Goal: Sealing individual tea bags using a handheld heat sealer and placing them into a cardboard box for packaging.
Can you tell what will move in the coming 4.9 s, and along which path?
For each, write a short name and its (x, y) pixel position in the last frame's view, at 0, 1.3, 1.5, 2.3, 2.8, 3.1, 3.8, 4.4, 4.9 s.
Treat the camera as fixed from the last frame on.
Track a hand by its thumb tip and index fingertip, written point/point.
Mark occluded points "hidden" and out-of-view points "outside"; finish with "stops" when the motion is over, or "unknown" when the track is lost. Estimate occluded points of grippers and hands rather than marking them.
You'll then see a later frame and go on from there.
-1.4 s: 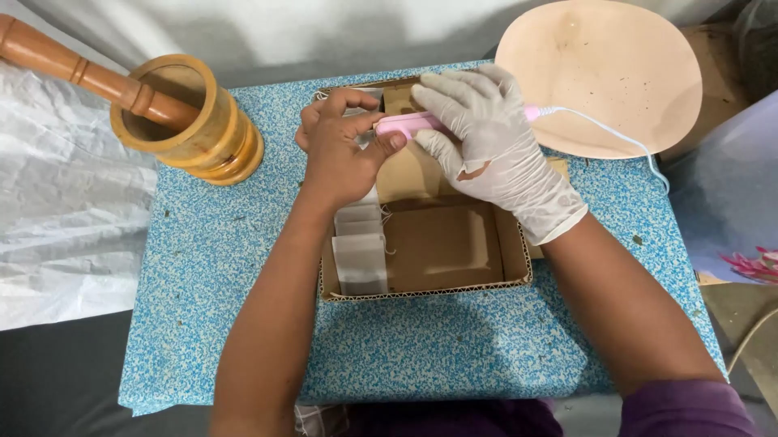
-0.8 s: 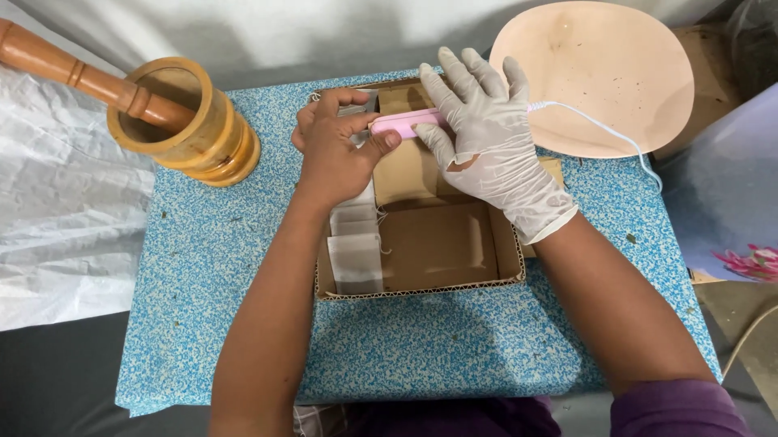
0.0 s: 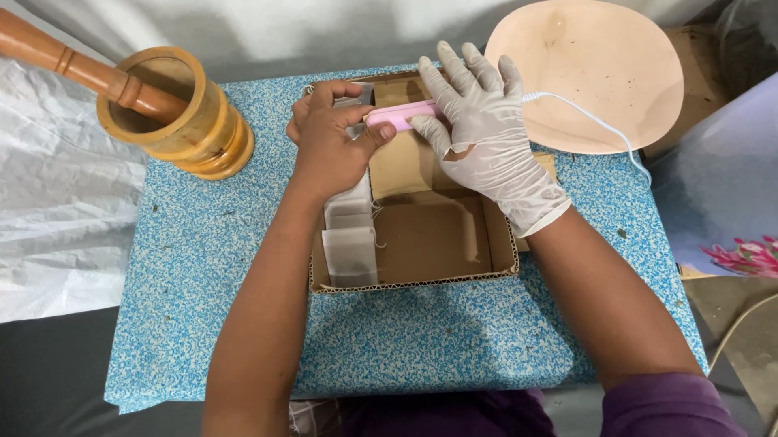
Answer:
right hand: (417, 117)/(424, 64) (420, 114)/(431, 110) (418, 117)/(428, 108) (419, 115)/(421, 106) (421, 117)/(422, 107) (421, 116)/(422, 106) (417, 119)/(408, 90) (420, 120)/(406, 90) (422, 121)/(421, 111)

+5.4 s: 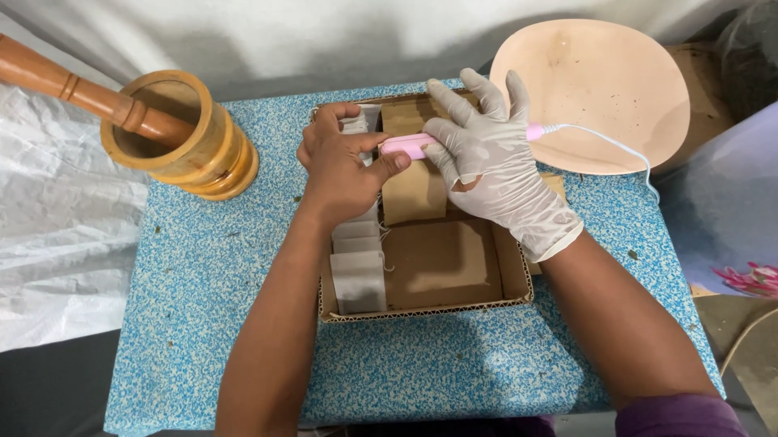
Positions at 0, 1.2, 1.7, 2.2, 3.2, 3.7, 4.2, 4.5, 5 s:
right hand: (431, 144)/(430, 136) (448, 127)/(449, 117) (451, 128)/(452, 124) (462, 124)/(480, 79) (455, 122)/(460, 106) (430, 144)/(435, 150) (432, 144)/(415, 110) (455, 127)/(441, 100) (475, 115)/(479, 76)

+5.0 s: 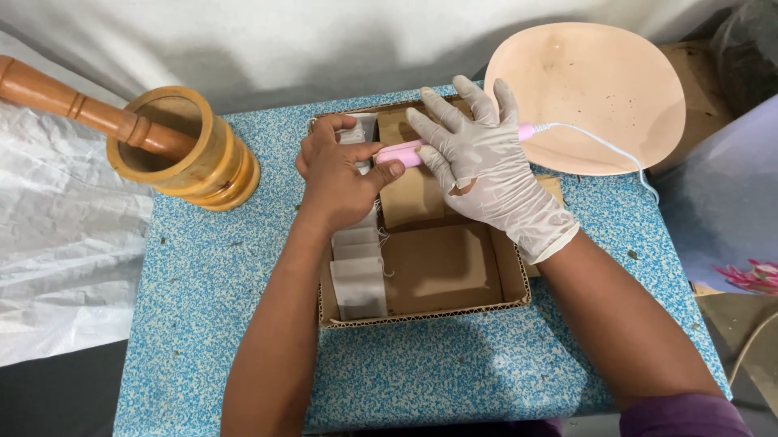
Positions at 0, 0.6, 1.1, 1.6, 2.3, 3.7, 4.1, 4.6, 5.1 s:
pink handheld heat sealer: (421, 148) (416, 150) (419, 147) (420, 147) (422, 149) (421, 150) (422, 149) (422, 145) (446, 124)
left hand: (401, 164)/(386, 150) (400, 163)/(387, 149) (401, 161)/(385, 146) (401, 161)/(387, 145) (403, 161)/(387, 147) (401, 162)/(387, 148) (401, 161)/(387, 146) (402, 163)/(386, 143) (403, 145)/(390, 102)
right hand: (465, 120)/(468, 83) (432, 137)/(425, 141) (427, 140)/(420, 139) (420, 149)/(422, 138) (424, 148)/(424, 158) (419, 151)/(426, 140) (419, 151)/(425, 140) (417, 155)/(424, 134) (436, 143)/(440, 92)

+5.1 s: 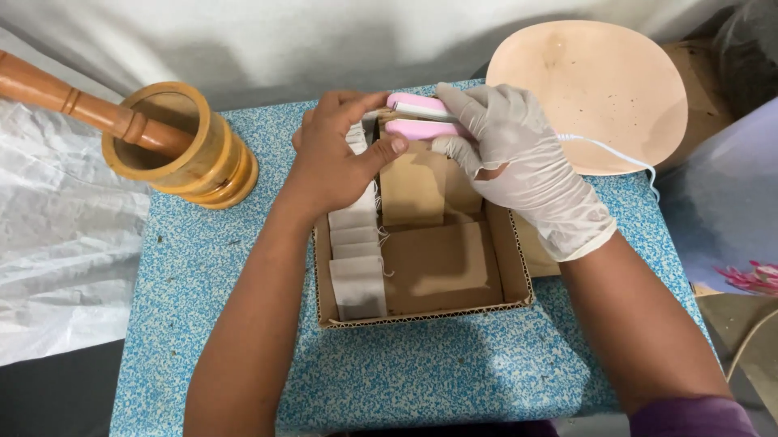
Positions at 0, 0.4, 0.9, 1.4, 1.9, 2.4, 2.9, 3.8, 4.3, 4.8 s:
pink handheld heat sealer: (447, 120) (579, 111) (737, 197) (708, 243) (723, 242) (702, 237) (683, 241) (638, 250) stops
brown paper sachet: (411, 185) (411, 185) (411, 185) (411, 185) (411, 185) (411, 185) (411, 185) (411, 172) (438, 170) (434, 189)
left hand: (403, 141)/(390, 97) (479, 143)/(480, 67) (606, 194)/(651, 150) (615, 224)/(639, 206) (612, 211)/(626, 191) (602, 210)/(613, 187) (522, 148)/(531, 114) (385, 184)/(366, 119) (404, 167)/(411, 144) (416, 180)/(427, 174)
right hand: (437, 140)/(441, 88) (511, 158)/(531, 77) (639, 225)/(678, 175) (622, 267)/(662, 216) (616, 242)/(660, 201) (603, 236)/(639, 204) (555, 198)/(568, 150) (413, 144)/(404, 115) (466, 154)/(466, 118) (462, 184)/(443, 155)

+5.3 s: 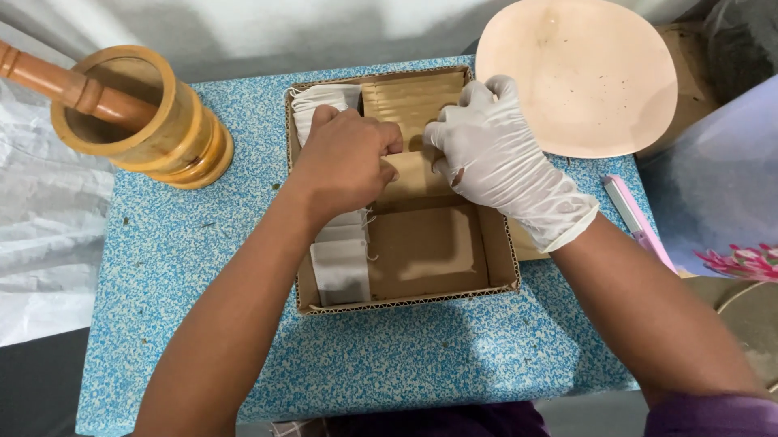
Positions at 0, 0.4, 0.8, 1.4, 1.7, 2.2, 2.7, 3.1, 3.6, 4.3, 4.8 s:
brown paper sachet: (415, 174) (413, 172) (410, 175) (401, 178) (408, 179) (413, 177) (410, 171) (383, 190) stops
left hand: (386, 173)/(390, 160) (384, 174)/(387, 155) (369, 167)/(376, 155) (363, 177)/(361, 158) (374, 168)/(376, 130) (378, 166)/(378, 147) (379, 163)/(376, 143) (350, 183)/(355, 165) (315, 183)/(319, 188) (312, 183)/(314, 187) (313, 177)/(313, 186)
right hand: (451, 163)/(441, 156) (446, 163)/(442, 145) (453, 154)/(451, 151) (432, 169)/(424, 164) (442, 174)/(444, 158) (445, 167)/(450, 155) (446, 164)/(458, 150) (414, 186)/(416, 172) (397, 221)/(355, 209) (394, 219)/(357, 204) (380, 212)/(348, 203)

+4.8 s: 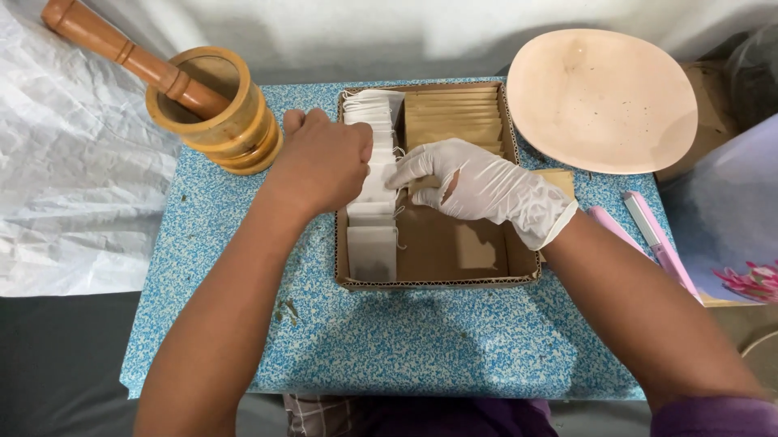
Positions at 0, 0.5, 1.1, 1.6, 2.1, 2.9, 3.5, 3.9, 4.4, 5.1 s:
pink handheld heat sealer: (650, 249) (650, 249) (650, 249) (650, 249) (652, 242) (654, 231) (693, 227) (673, 189) (508, 137) (491, 141)
white tea bag: (374, 188) (407, 168) (449, 181) (446, 178) (453, 179) (453, 179) (453, 179) (453, 179) (453, 179) (443, 175)
left hand: (356, 162)/(354, 171) (403, 145)/(409, 152) (437, 166)/(441, 162) (425, 161)/(431, 150) (469, 153)/(464, 138) (617, 210)/(630, 205) (635, 213)/(671, 182) (597, 191)/(630, 133) (430, 173)/(424, 149) (424, 154)/(419, 156)
right hand: (412, 198)/(384, 187) (431, 165)/(433, 163) (471, 171)/(463, 169) (476, 161)/(479, 160) (504, 147)/(506, 127) (625, 249)/(655, 216) (661, 243)/(692, 189) (624, 205)/(655, 150) (503, 155)/(491, 124) (500, 152)/(472, 124)

